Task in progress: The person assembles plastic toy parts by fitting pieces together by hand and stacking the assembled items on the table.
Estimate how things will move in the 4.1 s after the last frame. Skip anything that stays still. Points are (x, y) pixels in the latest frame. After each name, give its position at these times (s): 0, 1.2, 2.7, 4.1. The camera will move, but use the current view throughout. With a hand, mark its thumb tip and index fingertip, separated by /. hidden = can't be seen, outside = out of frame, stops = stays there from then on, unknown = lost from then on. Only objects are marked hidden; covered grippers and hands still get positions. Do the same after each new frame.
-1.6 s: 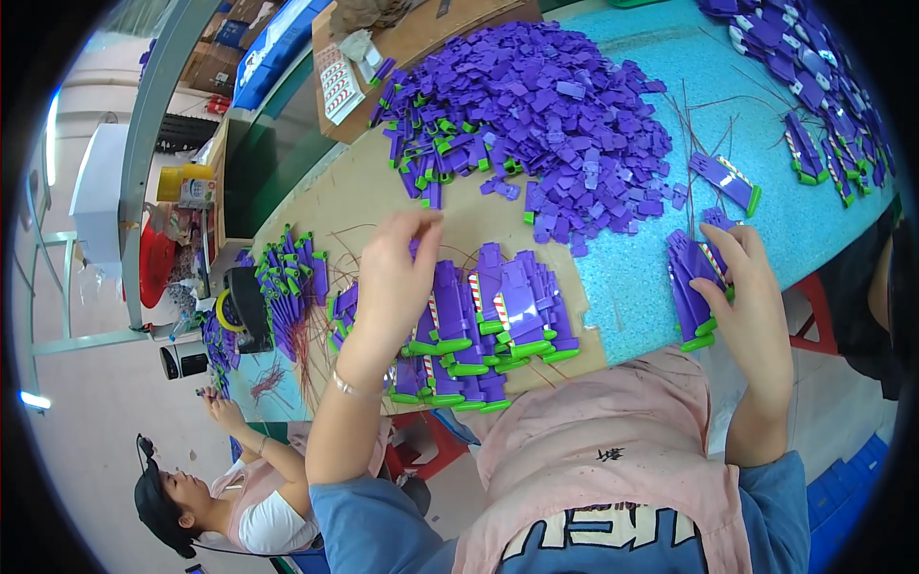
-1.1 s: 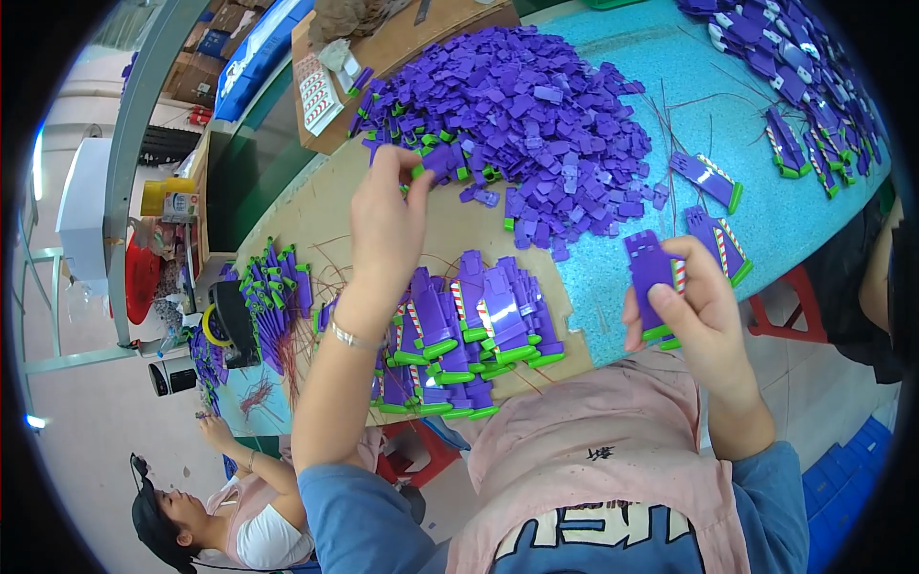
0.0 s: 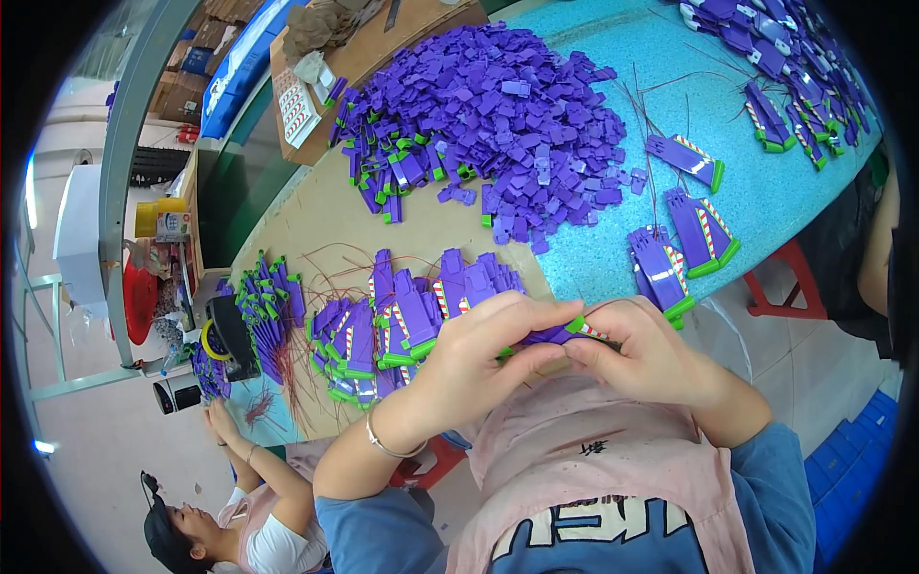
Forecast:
purple toy wing with striped edge: (582, 336) (582, 321) (387, 309) hidden
purple toy wing with striped edge: (661, 273) (661, 273) (656, 264) (576, 311)
small purple insert with green tip: hidden hidden (371, 200) (543, 302)
left hand: (554, 352)/(569, 312) (504, 246)/(504, 225) (365, 205)/(364, 194) (441, 218)/(447, 236)
right hand: (568, 354)/(577, 354) (568, 326)/(567, 327) (654, 277)/(662, 215) (567, 326)/(549, 273)

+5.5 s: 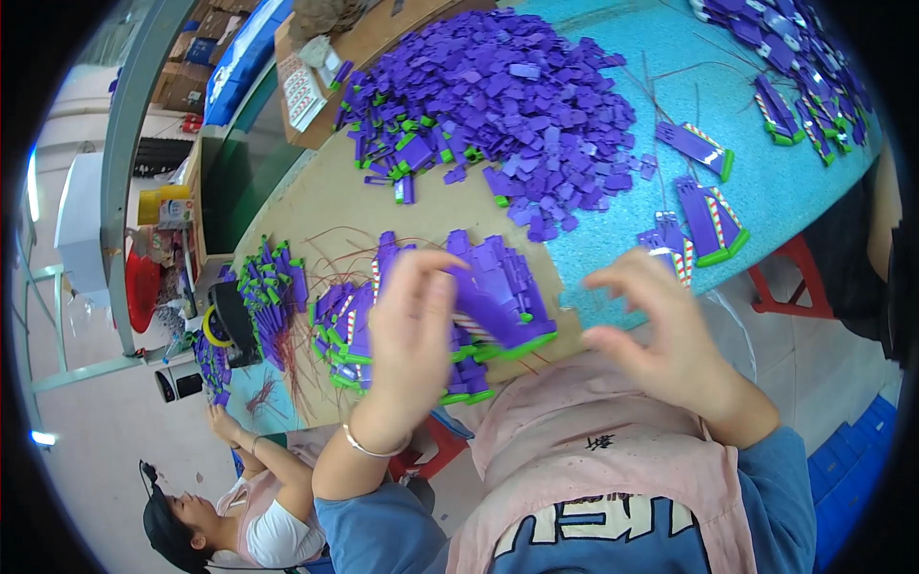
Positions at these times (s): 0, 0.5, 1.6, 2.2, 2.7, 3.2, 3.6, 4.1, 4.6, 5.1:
purple toy wing with striped edge: (495, 311) (427, 288) hidden hidden hidden hidden hidden hidden hidden hidden
purple toy wing with striped edge: (659, 253) (653, 267) (566, 308) (575, 354) (577, 349) (572, 349) (571, 352) (572, 314) (587, 324) (385, 288)
purple toy wing with striped edge: (675, 237) (675, 237) (675, 237) (675, 237) (675, 237) (675, 237) (675, 237) (675, 237) (675, 237) (672, 260)
small purple insert with green tip: hidden (380, 182) (535, 301) hidden hidden hidden hidden hidden hidden hidden
left hand: (445, 274)/(454, 272) (377, 189)/(374, 179) (506, 256)/(514, 300) (457, 180)/(458, 166) (436, 183)/(435, 174) (419, 186)/(419, 178) (414, 174)/(411, 171) (543, 323)/(529, 311) (563, 317)/(552, 309) (358, 274)/(362, 275)
right hand: (584, 348)/(587, 306) (653, 279)/(654, 224) (562, 333)/(544, 258) (562, 373)/(563, 347) (561, 357)/(552, 356) (560, 356)/(549, 357) (558, 357)/(550, 359) (551, 333)/(547, 325) (568, 332)/(577, 330) (674, 289)/(676, 225)

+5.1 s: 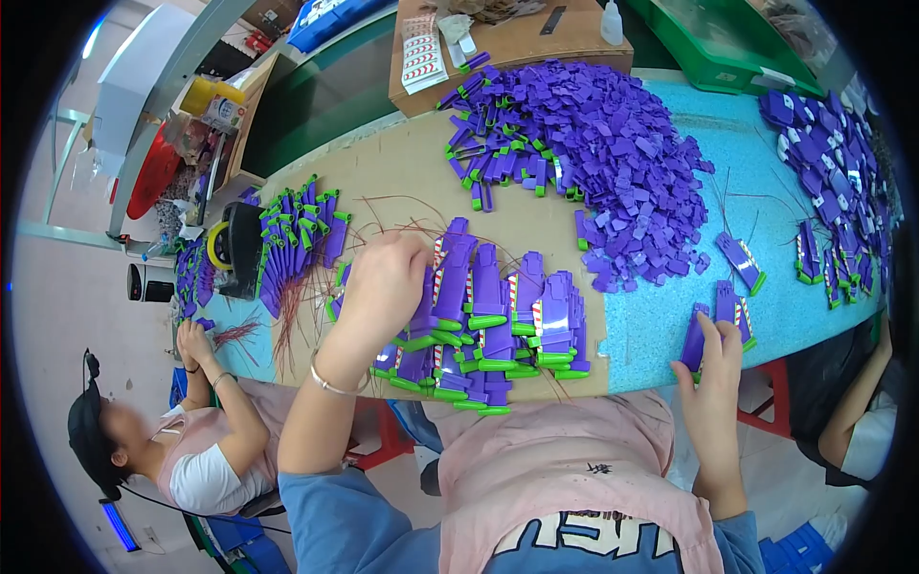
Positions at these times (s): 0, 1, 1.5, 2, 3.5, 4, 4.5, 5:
purple toy wing with striped edge: (696, 342) (627, 350) (616, 378) (637, 372) (628, 362) (633, 368) (610, 331) (610, 331)
purple toy wing with striped edge: (727, 307) (727, 307) (727, 307) (727, 307) (727, 307) (727, 307) (719, 311) (687, 316)
small purple insert with green tip: hidden hidden hidden hidden (580, 225) (580, 225) (569, 230) (641, 291)
left hand: (420, 254)/(421, 256) (601, 379)/(595, 346) (593, 372)/(617, 348) (619, 249)/(595, 323) (623, 330)/(648, 312) (634, 355)/(635, 334) (538, 231)/(554, 223) (611, 298)/(623, 265)
right hand: (682, 366)/(705, 316) (632, 347)/(611, 342) (592, 395)/(588, 391) (628, 379)/(626, 334) (629, 361)/(618, 363) (629, 366)/(629, 364) (708, 332)/(737, 293) (680, 342)/(702, 301)

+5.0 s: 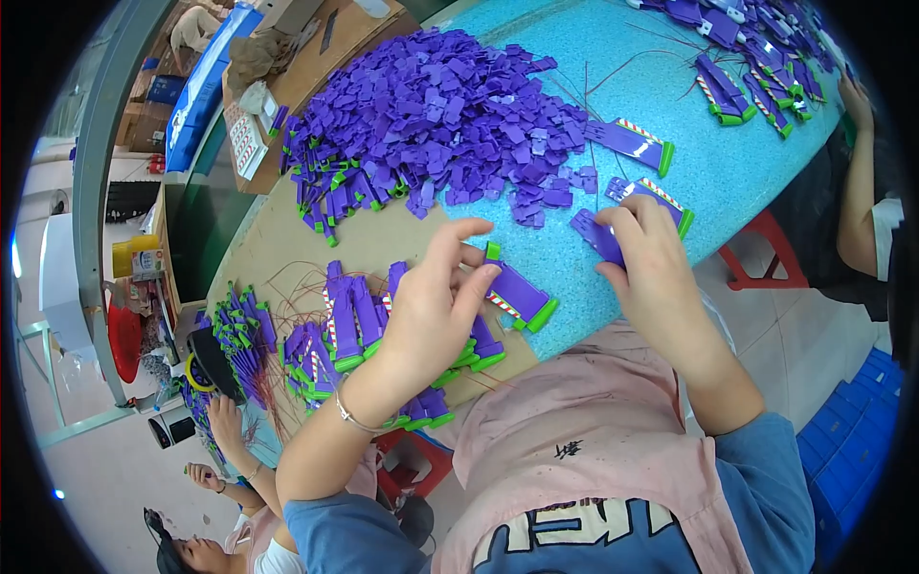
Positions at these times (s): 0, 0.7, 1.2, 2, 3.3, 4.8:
purple toy wing with striped edge: (600, 238) (560, 306) (556, 308) (587, 301) (508, 288) (508, 288)
purple toy wing with striped edge: (655, 204) (655, 204) (655, 204) (655, 204) (652, 203) (541, 333)
small purple insert with green tip: (488, 258) (527, 278) (520, 302) hidden hidden hidden
left hand: (487, 271)/(483, 229) (510, 300)/(512, 239) (541, 303)/(531, 305) (543, 236)/(527, 226) (371, 224)/(354, 221) (508, 340)/(520, 295)
right hand: (609, 268)/(606, 215) (551, 308)/(542, 323) (542, 342)/(530, 241) (568, 306)/(557, 306) (667, 216)/(671, 179) (530, 350)/(523, 345)

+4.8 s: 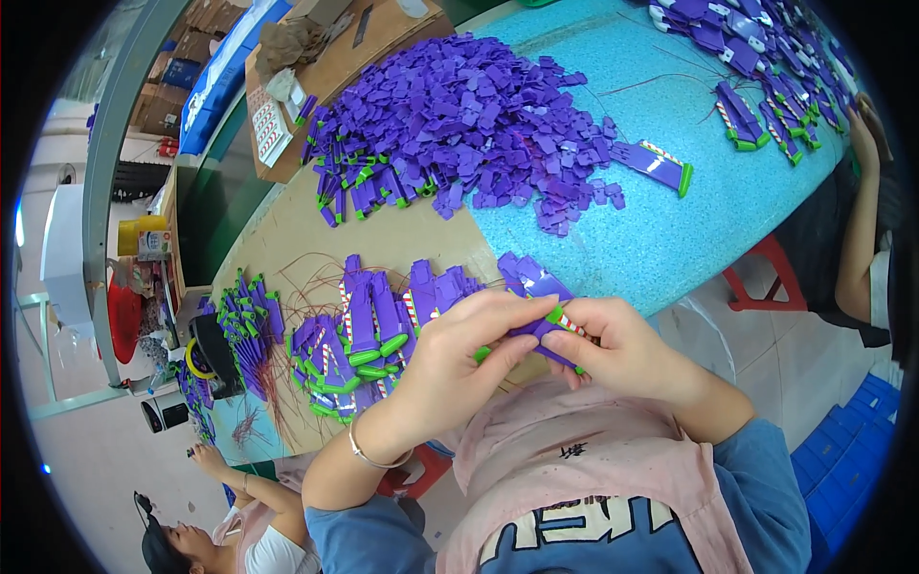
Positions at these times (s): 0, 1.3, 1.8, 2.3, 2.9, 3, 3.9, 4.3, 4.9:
purple toy wing with striped edge: (563, 336) (567, 351) (567, 323) (563, 312) (520, 301) (516, 301) hidden hidden hidden
purple toy wing with striped edge: (653, 165) (653, 165) (653, 165) (653, 165) (653, 165) (659, 167) (552, 300) (583, 321) (619, 322)
small purple insert with green tip: hidden hidden hidden hidden hidden hidden (501, 287) (545, 320) hidden
flat purple plastic clip: hidden (453, 194) (467, 208) (534, 299) hidden hidden hidden hidden hidden
left hand: (530, 342)/(545, 299) (452, 208)/(443, 185) (462, 218)/(460, 203) (527, 318)/(526, 249) (484, 248)/(488, 238) (464, 239)/(467, 227) (507, 305)/(486, 239) (552, 334)/(545, 316) (609, 192)/(622, 184)
right hand: (547, 353)/(540, 349) (553, 372)/(555, 365) (550, 335)/(544, 337) (545, 324)/(546, 315) (615, 227)/(614, 209) (637, 194)/(638, 174) (552, 287)/(538, 313) (553, 340)/(543, 293) (625, 329)/(614, 307)

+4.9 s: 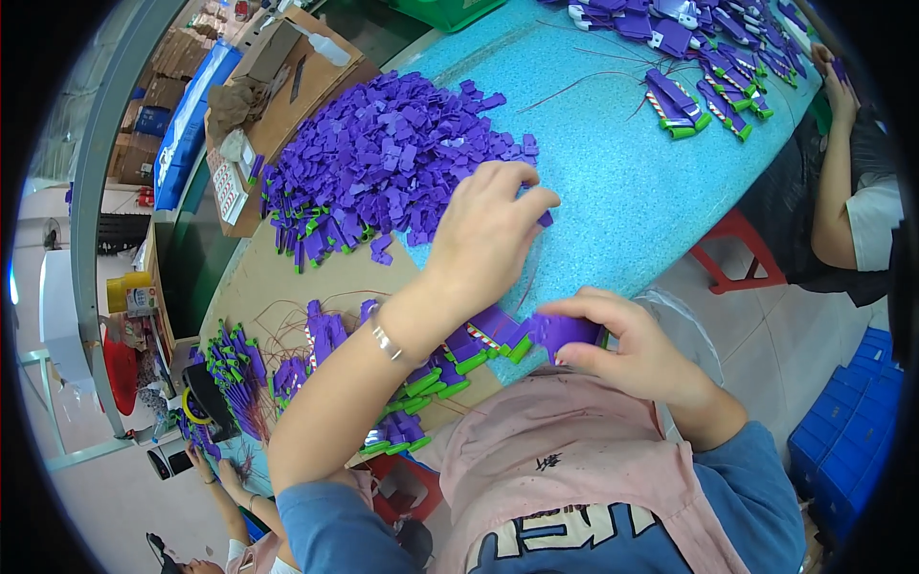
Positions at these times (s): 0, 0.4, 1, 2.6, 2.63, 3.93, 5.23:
purple toy wing with striped edge: (566, 336) (558, 325) (539, 334) hidden hidden hidden hidden
flat purple plastic clip: (543, 215) (527, 259) (498, 330) hidden hidden hidden hidden
pile of assembled purple and green wings: (402, 370) (402, 370) (402, 370) (344, 330) (344, 327) (341, 317) (341, 317)
left hand: (535, 211)/(546, 201) (518, 295)/(542, 265) (494, 339)/(487, 327) (263, 322)/(271, 301) (260, 309)/(270, 289) (215, 366)/(214, 363) (234, 384)/(226, 362)
right hand: (565, 344)/(553, 324) (542, 339)/(534, 339) (511, 357)/(514, 345) (478, 391)/(421, 355) (465, 392)/(411, 354) (460, 402)/(381, 354) (442, 365)/(405, 366)

